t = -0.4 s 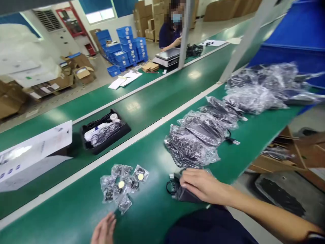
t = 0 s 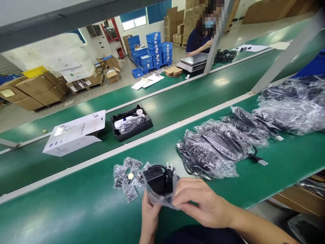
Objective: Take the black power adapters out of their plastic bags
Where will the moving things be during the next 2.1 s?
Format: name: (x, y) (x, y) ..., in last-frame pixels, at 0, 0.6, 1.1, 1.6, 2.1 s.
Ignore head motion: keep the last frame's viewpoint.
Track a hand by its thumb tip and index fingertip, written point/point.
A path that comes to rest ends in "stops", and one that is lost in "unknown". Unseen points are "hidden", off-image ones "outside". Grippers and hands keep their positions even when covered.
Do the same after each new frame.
black power adapter in a plastic bag: (160, 184) (165, 177) (155, 179) (167, 179) (153, 179)
right hand: (179, 206)/(176, 209) (176, 192)/(171, 192) (175, 189)/(169, 180) (170, 177)/(163, 178) (187, 186)/(182, 187)

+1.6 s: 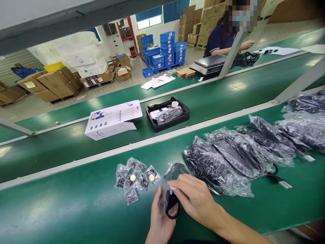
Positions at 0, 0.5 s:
black power adapter in a plastic bag: (172, 188) (155, 185)
left hand: (162, 188)/(166, 192) (147, 183)/(149, 181)
right hand: (175, 187)/(168, 187) (193, 199)/(187, 199)

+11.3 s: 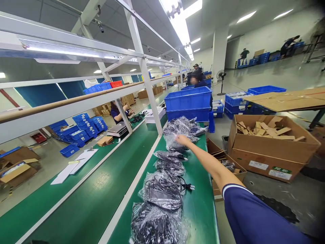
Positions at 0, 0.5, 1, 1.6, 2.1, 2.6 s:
black power adapter in a plastic bag: (173, 140) (138, 156) outside outside outside outside
right hand: (174, 139)/(177, 140) (135, 129)/(134, 133) outside outside unknown

